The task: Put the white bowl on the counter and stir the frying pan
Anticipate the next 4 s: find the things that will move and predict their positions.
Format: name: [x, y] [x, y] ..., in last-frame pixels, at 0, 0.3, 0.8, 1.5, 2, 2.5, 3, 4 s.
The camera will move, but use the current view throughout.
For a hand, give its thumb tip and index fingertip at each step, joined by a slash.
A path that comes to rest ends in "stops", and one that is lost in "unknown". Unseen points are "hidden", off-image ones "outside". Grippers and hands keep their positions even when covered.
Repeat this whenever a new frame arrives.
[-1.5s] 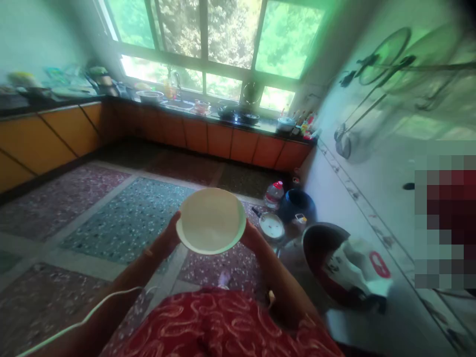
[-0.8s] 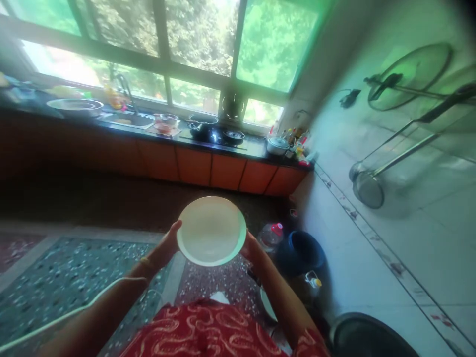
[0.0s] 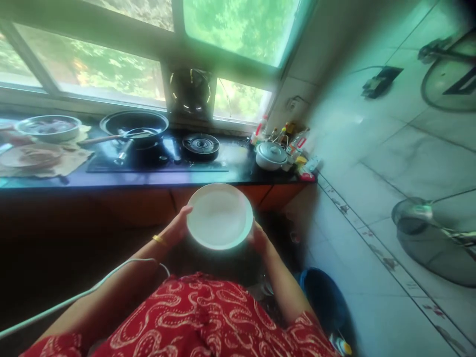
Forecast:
white bowl: [219, 216] [229, 181] [241, 167] [244, 164] stops
left hand: [196, 205]/[206, 205] [212, 168]/[218, 173] [231, 155]/[232, 161] [237, 154]/[234, 161] [238, 153]/[235, 158] [225, 149]/[225, 153] [142, 178]/[144, 179] [137, 158]/[141, 164]
right hand: [250, 215]/[240, 214] [253, 182]/[244, 182] [258, 169]/[253, 171] [258, 169]/[255, 174] [258, 167]/[255, 173] [257, 175]/[258, 183] [220, 177]/[224, 184] [165, 166]/[169, 166]

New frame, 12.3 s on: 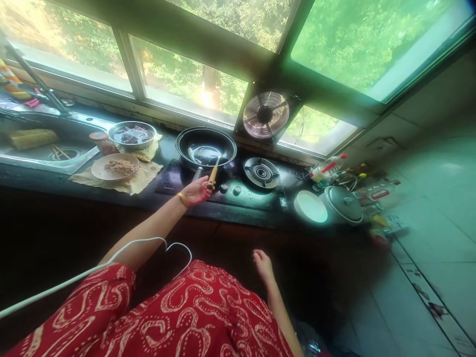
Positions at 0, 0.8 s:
left hand: [208, 178]/[214, 182] [215, 187]/[226, 189]
right hand: [253, 251]/[251, 254] [243, 254]/[238, 252]

